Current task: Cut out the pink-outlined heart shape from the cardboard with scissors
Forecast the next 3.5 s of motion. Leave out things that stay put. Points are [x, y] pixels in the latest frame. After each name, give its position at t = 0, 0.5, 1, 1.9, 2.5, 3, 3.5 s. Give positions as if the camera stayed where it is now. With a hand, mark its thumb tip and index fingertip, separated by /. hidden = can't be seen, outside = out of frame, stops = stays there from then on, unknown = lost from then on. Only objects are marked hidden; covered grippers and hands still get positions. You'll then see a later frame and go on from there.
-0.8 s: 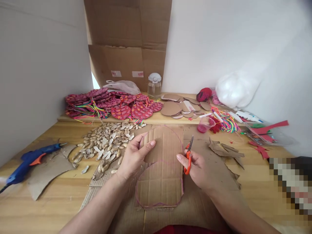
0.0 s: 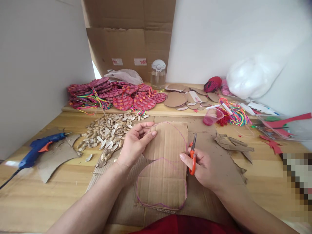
cardboard piece with pink heart outlines: [163, 165] [165, 172] [166, 169] [166, 170] [169, 162] [171, 155] [178, 133]
orange-handled scissors: [193, 155] [191, 156] [191, 153] [189, 153] [193, 148] [196, 144] [211, 140]
left hand: [157, 132]/[154, 125] [152, 131]/[148, 136] [150, 129]/[146, 132] [143, 127]/[142, 133] [256, 159]/[276, 162] [175, 135]/[178, 132] [140, 127]/[144, 134]
right hand: [180, 155]/[191, 164] [179, 157]/[191, 165] [179, 154]/[190, 160] [177, 155]/[187, 160] unknown

